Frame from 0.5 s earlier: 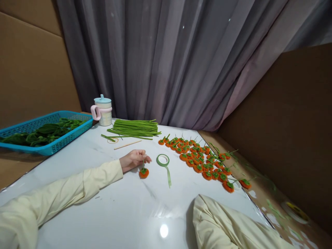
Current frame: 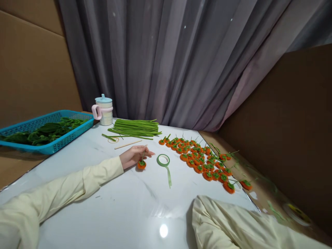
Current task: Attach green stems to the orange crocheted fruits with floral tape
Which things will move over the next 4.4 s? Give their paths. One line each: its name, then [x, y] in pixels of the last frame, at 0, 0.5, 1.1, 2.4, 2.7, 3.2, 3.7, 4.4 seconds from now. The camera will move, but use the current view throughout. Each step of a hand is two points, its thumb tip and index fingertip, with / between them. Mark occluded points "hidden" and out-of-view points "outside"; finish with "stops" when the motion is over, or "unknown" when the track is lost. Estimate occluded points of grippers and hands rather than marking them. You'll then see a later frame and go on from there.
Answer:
orange crocheted fruit with green stem: [141, 165] [142, 152] [135, 145] [145, 153] [151, 152] hidden hidden hidden
left hand: [148, 147]/[147, 151] [146, 134]/[141, 138] [138, 123]/[138, 126] [139, 139]/[140, 137] [139, 140]/[137, 143] [139, 133]/[136, 138] [140, 135]/[135, 141] [140, 129]/[137, 137]

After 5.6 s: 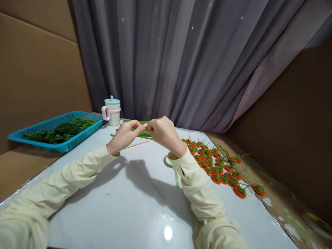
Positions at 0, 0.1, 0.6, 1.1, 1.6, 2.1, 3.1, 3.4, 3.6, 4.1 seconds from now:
orange crocheted fruit with green stem: hidden hidden hidden hidden hidden hidden [255, 187] [283, 214] [254, 205] [253, 202]
left hand: [148, 124]/[142, 132] [148, 124]/[142, 132] [146, 124]/[142, 131] [146, 124]/[141, 131] [148, 124]/[141, 133] [148, 123]/[140, 138] [155, 161]/[155, 159] stops
right hand: [152, 128]/[152, 135] [153, 128]/[151, 134] [146, 133]/[146, 137] [149, 128]/[148, 134] [150, 127]/[152, 132] [150, 127]/[151, 132] [260, 184]/[260, 185] [295, 213]/[296, 211] [260, 201]/[259, 200] [281, 210]/[287, 208]

